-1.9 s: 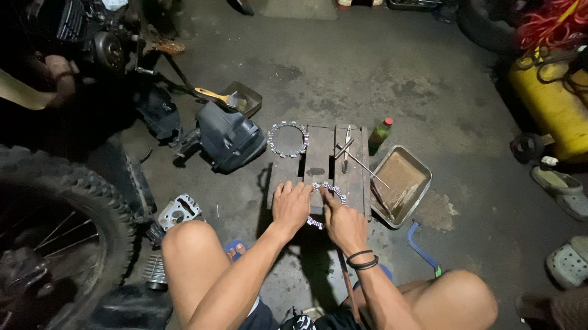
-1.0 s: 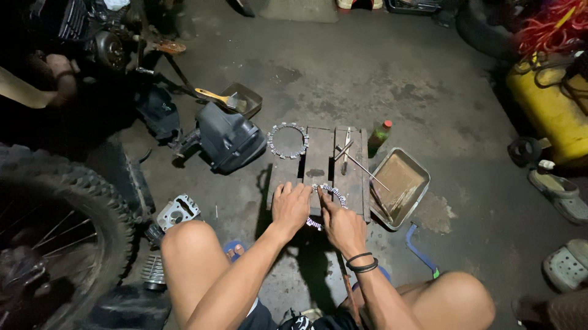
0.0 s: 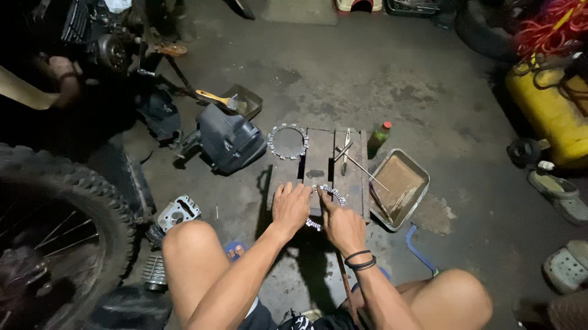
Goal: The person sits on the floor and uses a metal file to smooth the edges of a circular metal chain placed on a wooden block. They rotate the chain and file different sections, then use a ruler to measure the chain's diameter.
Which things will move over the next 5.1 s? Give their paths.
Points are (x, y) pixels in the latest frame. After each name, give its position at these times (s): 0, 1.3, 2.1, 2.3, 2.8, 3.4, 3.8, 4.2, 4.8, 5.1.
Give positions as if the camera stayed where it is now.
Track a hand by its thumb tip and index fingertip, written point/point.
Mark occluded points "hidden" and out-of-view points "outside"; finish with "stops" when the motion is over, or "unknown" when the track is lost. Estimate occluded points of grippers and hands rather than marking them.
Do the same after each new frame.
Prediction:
toothed metal ring (clutch plate): (322, 207) (323, 206) (323, 207) (323, 207) (323, 207) (322, 206) (318, 207) (312, 210) (304, 208) (303, 208)
long thin reddish metal file blade: (340, 257) (342, 256) (343, 255) (343, 255) (344, 256) (342, 254) (349, 252) (358, 250) (352, 252) (350, 250)
right hand: (327, 214)/(320, 197) (327, 211)/(321, 197) (326, 210)/(320, 195) (328, 211)/(321, 194) (327, 213)/(320, 197) (328, 210)/(324, 195) (329, 208)/(327, 194) (339, 207)/(330, 189) (328, 210)/(323, 201) (328, 210)/(321, 202)

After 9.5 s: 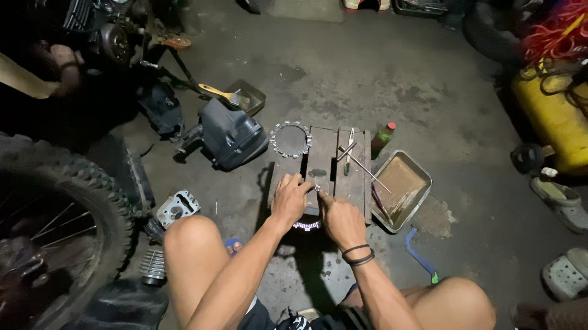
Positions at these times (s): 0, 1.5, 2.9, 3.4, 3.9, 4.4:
long thin reddish metal file blade: (345, 250) (345, 250) (348, 251) (325, 201) stops

